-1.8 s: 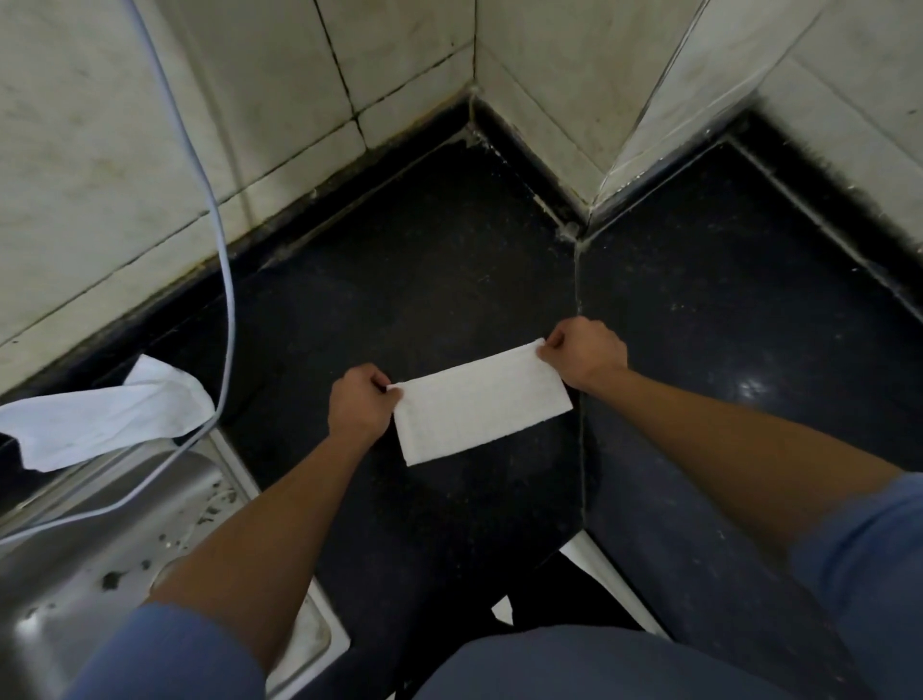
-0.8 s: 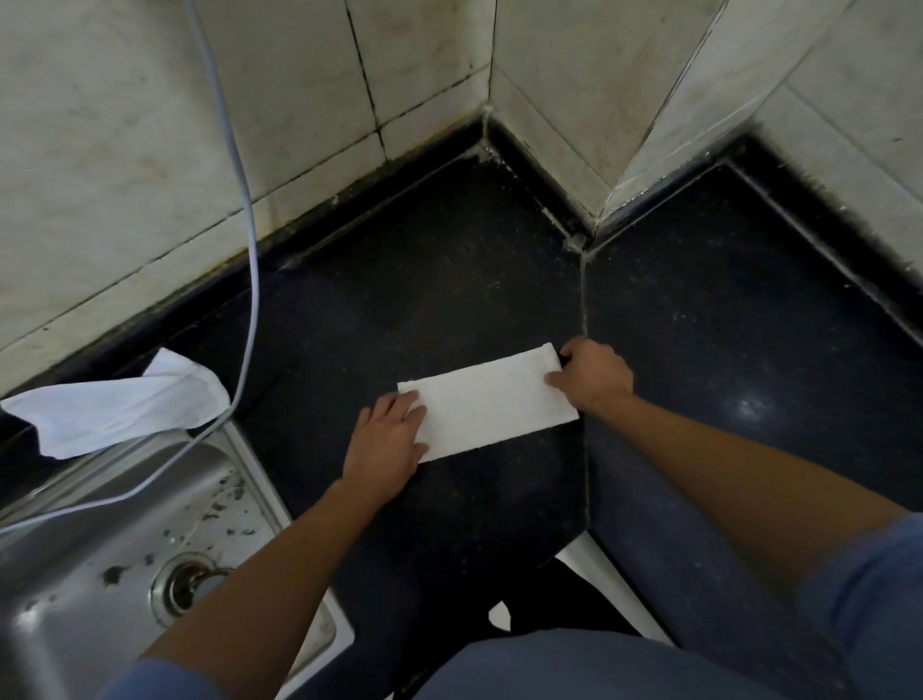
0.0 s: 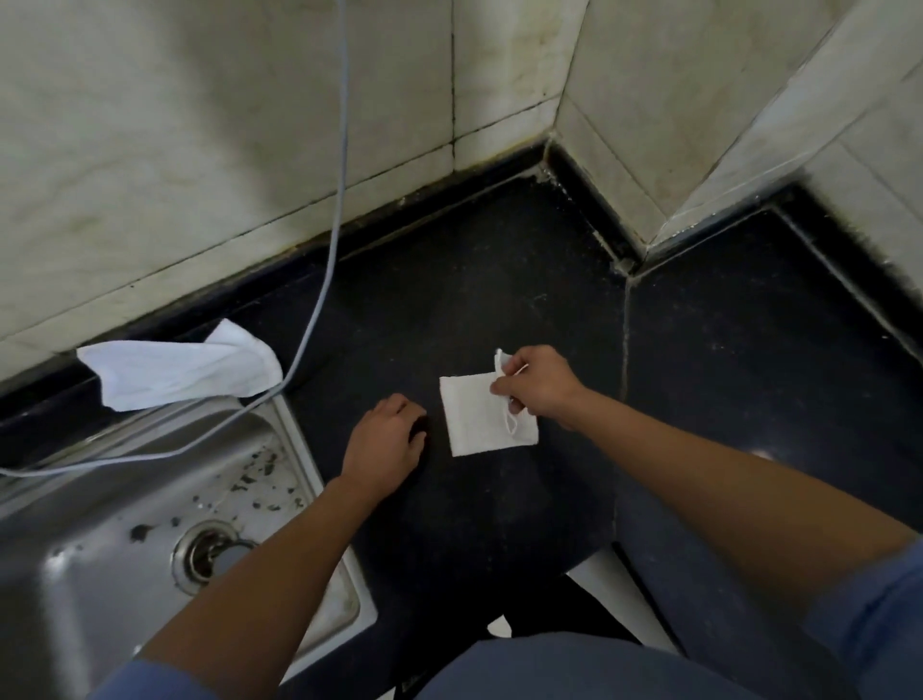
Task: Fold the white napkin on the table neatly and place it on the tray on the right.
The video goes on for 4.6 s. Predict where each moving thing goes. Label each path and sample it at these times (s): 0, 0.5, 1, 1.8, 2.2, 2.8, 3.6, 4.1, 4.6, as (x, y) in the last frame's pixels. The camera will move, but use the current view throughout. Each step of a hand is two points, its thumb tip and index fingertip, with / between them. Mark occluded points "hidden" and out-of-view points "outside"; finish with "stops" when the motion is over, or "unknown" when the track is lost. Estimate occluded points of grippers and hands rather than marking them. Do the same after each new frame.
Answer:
white napkin: (486, 413) (475, 426) (485, 409) (481, 417) (497, 426) outside hidden hidden hidden
left hand: (422, 433)/(424, 417) (384, 453)/(384, 437) (456, 434)/(454, 389) (391, 467)/(389, 437) (389, 453)/(394, 433) (695, 490)/(702, 473) outside unknown
right hand: (495, 388)/(506, 380) (435, 412)/(453, 415) (514, 404)/(510, 376) (472, 389)/(473, 366) (503, 404)/(502, 393) (897, 597)/(897, 577) outside unknown

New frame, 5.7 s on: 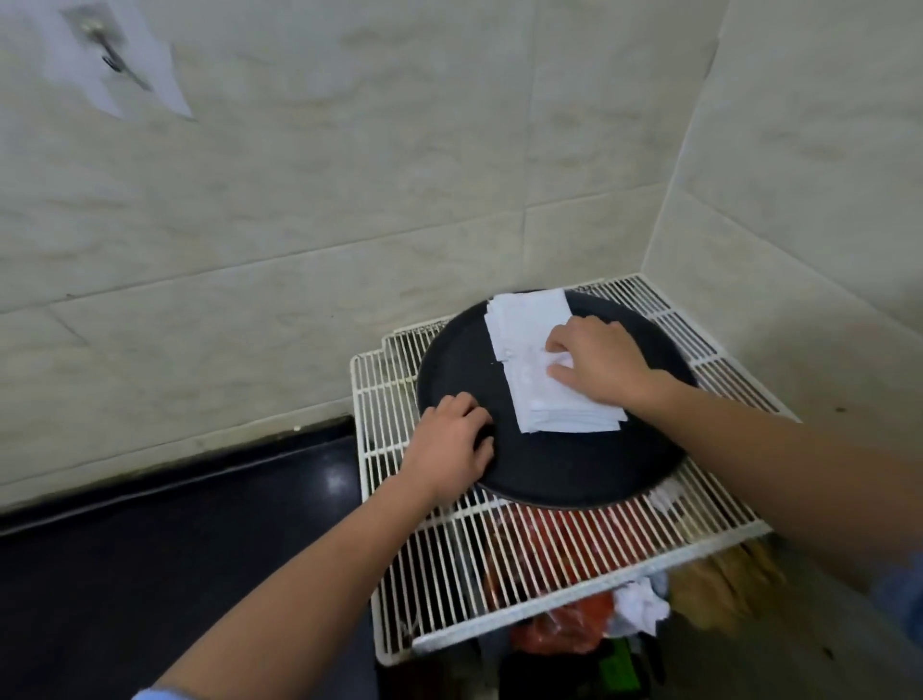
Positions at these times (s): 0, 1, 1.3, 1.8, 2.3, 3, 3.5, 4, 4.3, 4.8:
white napkin: (560, 397) (555, 424) hidden hidden hidden hidden hidden hidden hidden hidden
left hand: (493, 436)/(491, 416) (83, 699)/(81, 682) outside unknown
right hand: (552, 360)/(550, 344) (183, 551)/(193, 533) outside unknown

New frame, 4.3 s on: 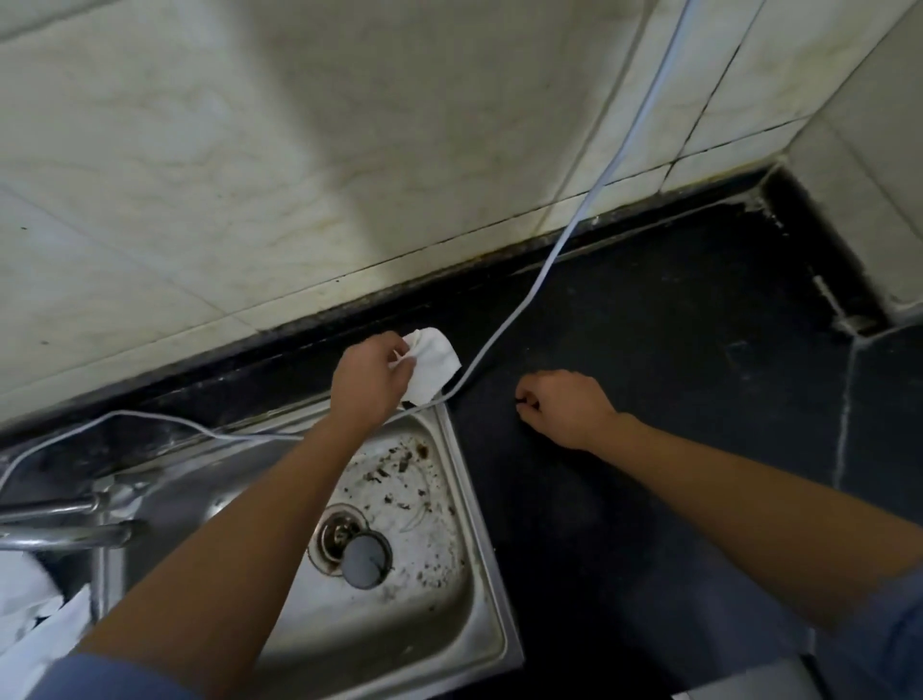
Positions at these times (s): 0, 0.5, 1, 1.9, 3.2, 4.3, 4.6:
white napkin: (421, 364) (599, 508) (645, 561) (650, 512) (646, 518) (635, 474) (632, 477)
left hand: (409, 354)/(403, 352) (589, 484)/(583, 489) (591, 495)/(598, 464) (567, 477)/(538, 453) (559, 600)/(583, 580) (545, 444)/(532, 442) (565, 514)/(551, 518)
right hand: (517, 404)/(519, 395) (687, 491)/(683, 477) (758, 519)/(752, 507) (728, 428)/(733, 410) (741, 581)/(733, 562) (717, 437)/(725, 430) (722, 502)/(718, 498)

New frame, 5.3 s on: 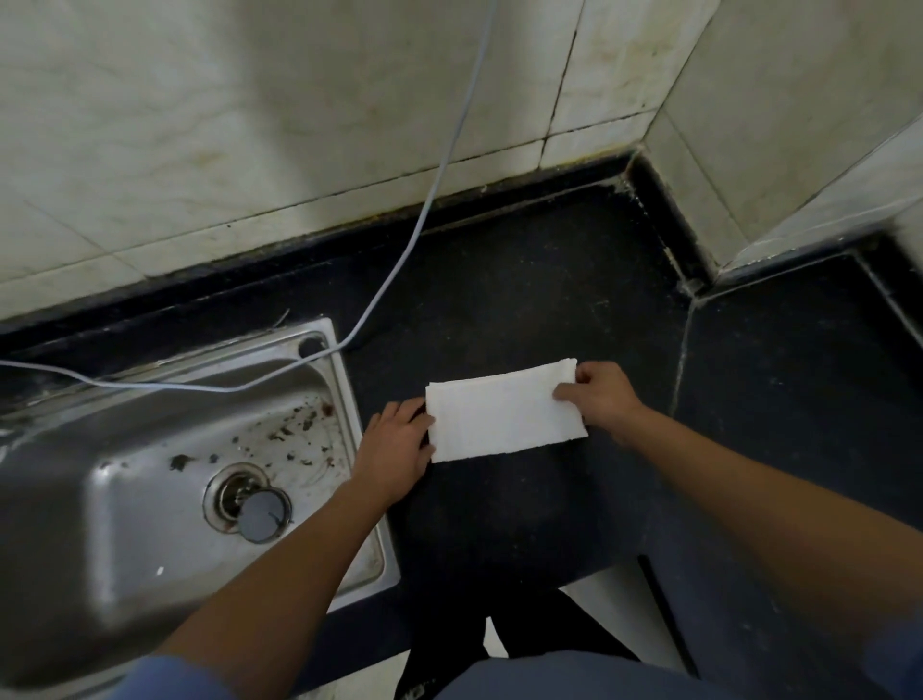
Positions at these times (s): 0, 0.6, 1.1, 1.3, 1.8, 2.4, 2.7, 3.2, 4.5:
white napkin: (505, 411) (462, 423) (467, 418) (464, 416) (465, 423) (513, 416) (619, 500) outside hidden
left hand: (433, 444)/(433, 414) (361, 471)/(359, 452) (431, 450)/(436, 418) (427, 454)/(433, 422) (396, 501)/(396, 478) (389, 464)/(392, 451) (464, 450)/(471, 435) outside unknown
right hand: (554, 393)/(568, 397) (417, 419)/(445, 401) (489, 398)/(486, 385) (491, 441)/(489, 440) (457, 398)/(458, 364) (493, 412)/(508, 398) (625, 469)/(637, 462) outside unknown

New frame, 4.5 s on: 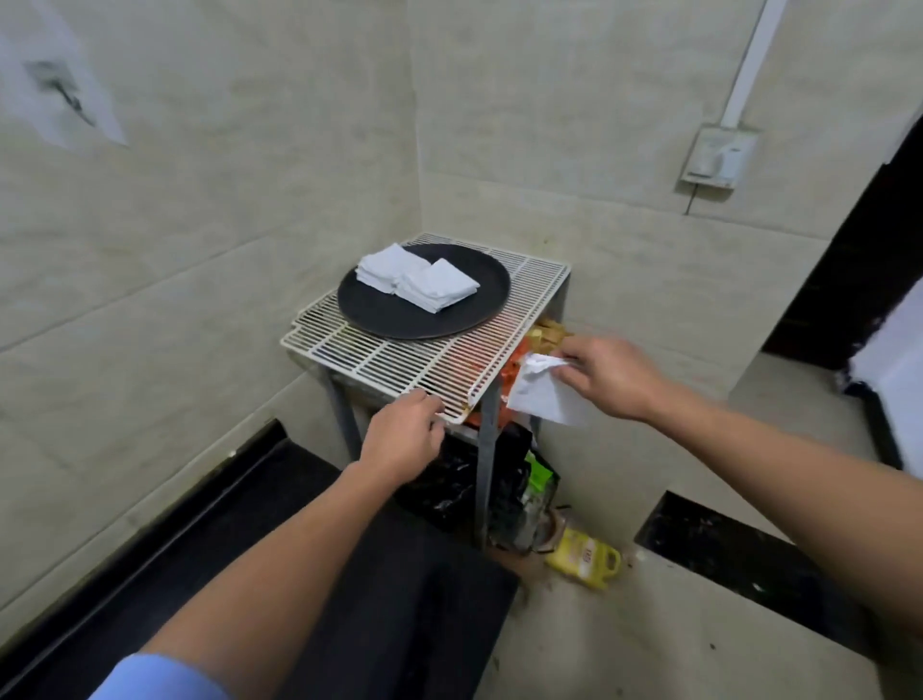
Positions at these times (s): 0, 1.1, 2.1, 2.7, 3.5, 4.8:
white napkin: (545, 391) (422, 238) (395, 262) (399, 260) hidden hidden
left hand: (441, 417)/(442, 408) (396, 297)/(386, 294) (387, 304)/(379, 304) (383, 313)/(371, 310) outside unknown
right hand: (556, 369)/(554, 366) (413, 217)/(410, 221) (379, 247)/(375, 248) (385, 228)/(371, 226) outside unknown

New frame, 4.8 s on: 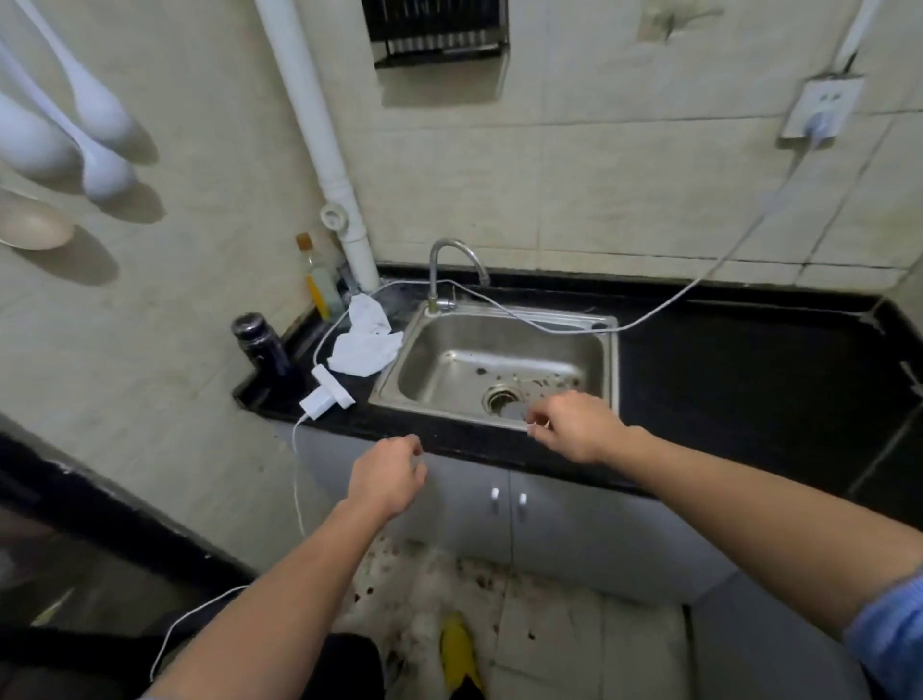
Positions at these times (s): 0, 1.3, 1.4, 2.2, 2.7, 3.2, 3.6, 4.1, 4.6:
white napkin: (365, 354) (358, 322) (358, 322) (477, 294) (700, 351) (788, 381) (780, 388) (785, 374) (758, 372)
left hand: (422, 456)/(420, 449) (395, 341)/(392, 341) (391, 340)/(389, 347) (501, 284)/(499, 290) (714, 344)/(703, 352) (782, 389)/(780, 394) (732, 421)/(732, 412) (720, 393)/(714, 387) (685, 387)/(684, 383)
right hand: (528, 423)/(528, 423) (461, 335)/(464, 337) (462, 338)/(465, 341) (558, 352)/(560, 355) (781, 455)/(785, 461) (846, 463)/(847, 472) (812, 438)/(805, 420) (824, 406)/(830, 409) (809, 418)/(812, 411)

